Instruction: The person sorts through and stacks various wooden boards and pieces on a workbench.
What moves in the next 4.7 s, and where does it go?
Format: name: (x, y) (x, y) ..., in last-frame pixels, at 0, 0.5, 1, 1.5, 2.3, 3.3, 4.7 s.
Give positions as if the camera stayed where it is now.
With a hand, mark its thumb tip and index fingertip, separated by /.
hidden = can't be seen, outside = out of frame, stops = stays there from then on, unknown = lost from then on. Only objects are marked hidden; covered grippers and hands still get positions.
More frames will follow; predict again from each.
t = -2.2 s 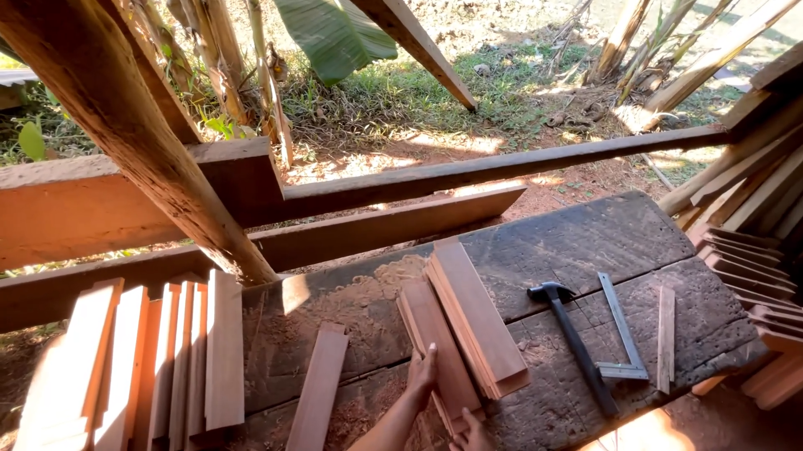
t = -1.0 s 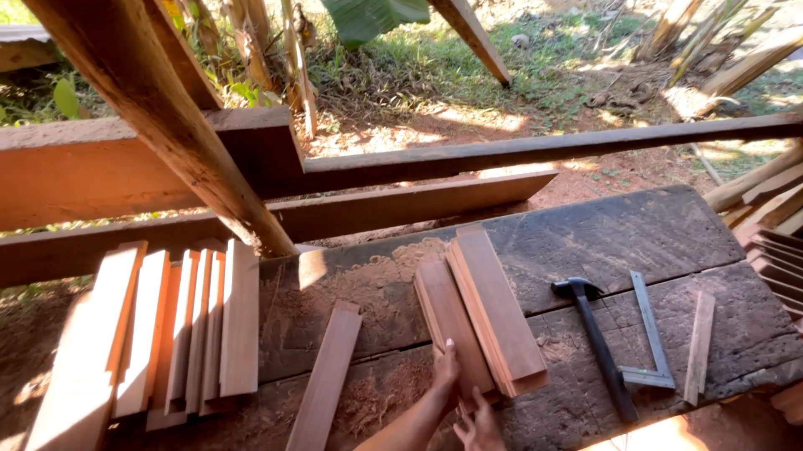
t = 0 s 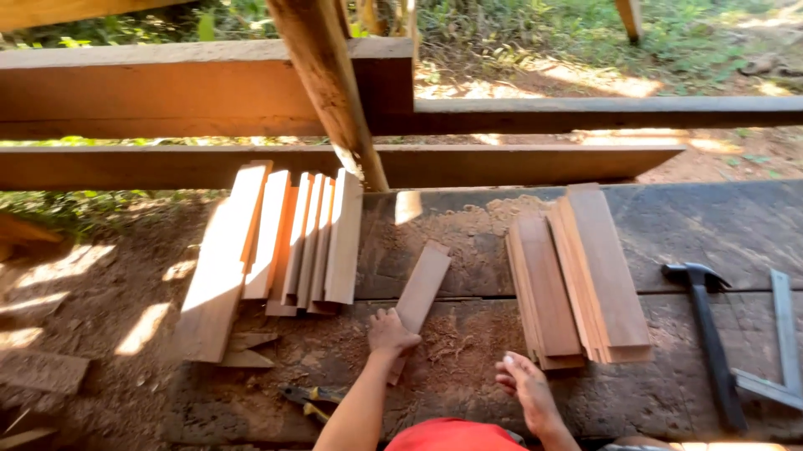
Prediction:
reddish notched board: (415, 304) (476, 313) (481, 324) (480, 329) (439, 309) (483, 312) (485, 328)
pale notched board: (344, 238) (344, 238) (348, 227) (380, 249) (463, 315) (471, 316) (474, 332)
left hand: (416, 337)/(390, 312) (463, 320)/(457, 324) (344, 274)/(333, 267) (382, 288)/(378, 284) (465, 336)/(472, 347) (488, 352)/(471, 324) (486, 350)/(475, 324)
right hand: (509, 360)/(505, 354) (498, 360)/(487, 349) (499, 359)/(489, 349) (503, 361)/(486, 361) (482, 356)/(492, 340) (502, 358)/(512, 347) (517, 387)/(518, 376)

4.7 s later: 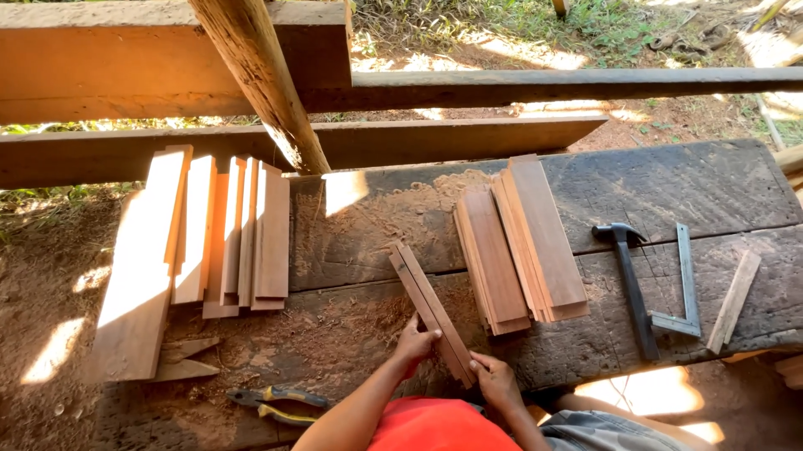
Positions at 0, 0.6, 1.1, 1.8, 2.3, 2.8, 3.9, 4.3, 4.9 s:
reddish notched board: (437, 311) (430, 295) (472, 274) (464, 264) (477, 273) (477, 273) hidden hidden hidden
pale notched board: (427, 316) (453, 288) (497, 275) (490, 262) (501, 262) stops
pair of tan notched boards: (270, 234) (270, 234) (270, 234) (270, 234) (270, 234) (261, 231) (436, 281) (437, 292) (436, 306)
left hand: (440, 332)/(427, 308) (452, 306)/(443, 293) (502, 284)/(475, 268) (506, 267)/(486, 263) (344, 281)/(316, 273) (265, 284)/(246, 276) (412, 305)/(431, 310) (406, 317)/(431, 326) (418, 339)/(424, 343)
right hand: (471, 363)/(471, 354) (475, 355)/(484, 343) (518, 343)/(516, 341) (504, 323)/(506, 337) (507, 326)/(511, 324) (511, 323)/(518, 327) (502, 338)/(477, 356) (469, 334)/(453, 340) (442, 376)/(450, 340)

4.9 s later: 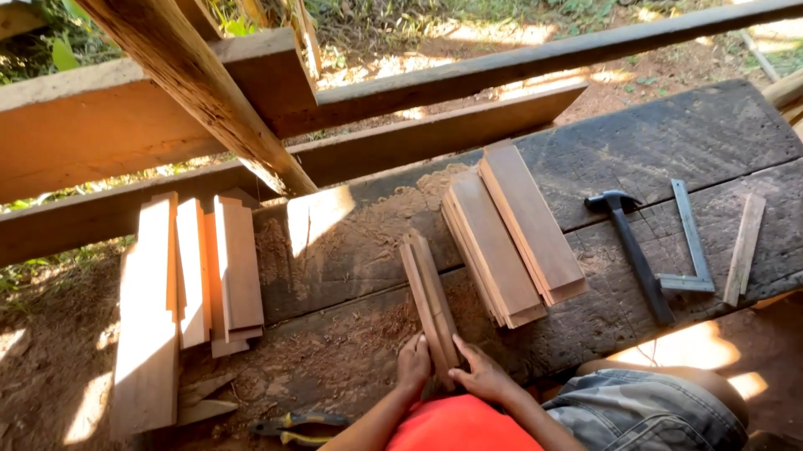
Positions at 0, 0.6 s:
left hand: (424, 340)/(432, 343) (459, 352)/(429, 320)

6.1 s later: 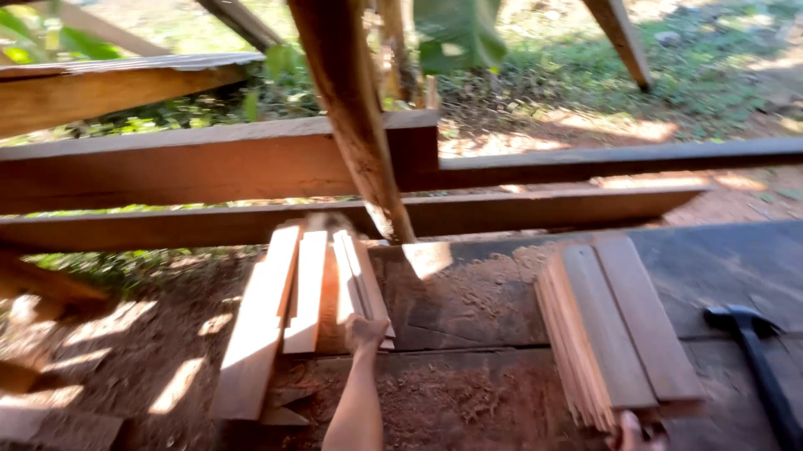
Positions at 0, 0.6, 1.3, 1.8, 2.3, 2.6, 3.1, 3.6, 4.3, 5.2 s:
pair of brown notched boards: (360, 286) (464, 335) (472, 339) (505, 352) (522, 356) (529, 360) (527, 365) (524, 363) (533, 353) (532, 350)
left hand: (385, 324)/(359, 321) (459, 383)/(433, 345) (451, 337)/(475, 333) (481, 357)/(515, 347) (497, 362)/(529, 358) (540, 394)/(538, 377) (548, 410)/(541, 394) (545, 396)/(518, 375) (543, 376)/(529, 356) (534, 364)/(534, 353)

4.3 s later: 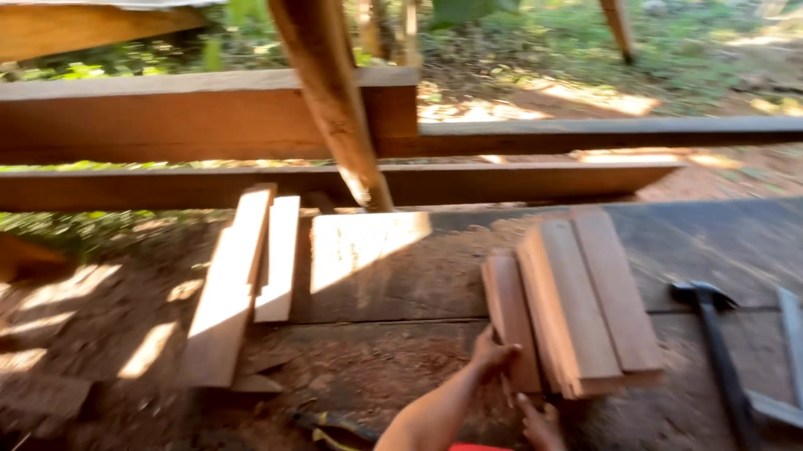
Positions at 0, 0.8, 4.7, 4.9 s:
pair of light notched boards: (279, 258) (279, 258) (336, 289) (397, 315)
left hand: (519, 344)/(507, 325) (511, 333)/(512, 323) (366, 320)/(366, 317) (431, 366)/(415, 350)

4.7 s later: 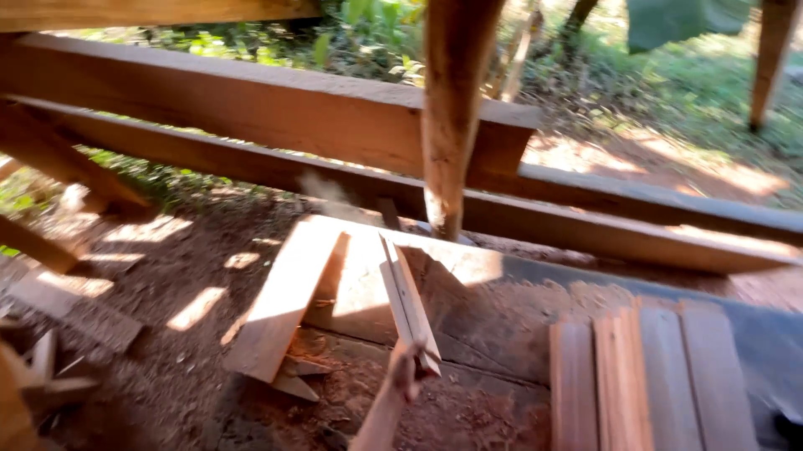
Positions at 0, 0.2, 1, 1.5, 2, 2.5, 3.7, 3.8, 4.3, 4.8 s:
pair of light notched boards: (409, 304) (465, 349) (513, 375) (503, 388) (502, 388) (498, 384) (496, 384) (498, 385) (490, 387) (491, 385)
left hand: (427, 340)/(424, 334) (486, 408)/(468, 384) (510, 406)/(477, 383) (522, 440)/(487, 381) (519, 439)/(478, 383) (516, 437)/(477, 381) (517, 438)/(473, 380) (517, 437)/(474, 380) (527, 418)/(469, 383) (526, 419)/(471, 379)

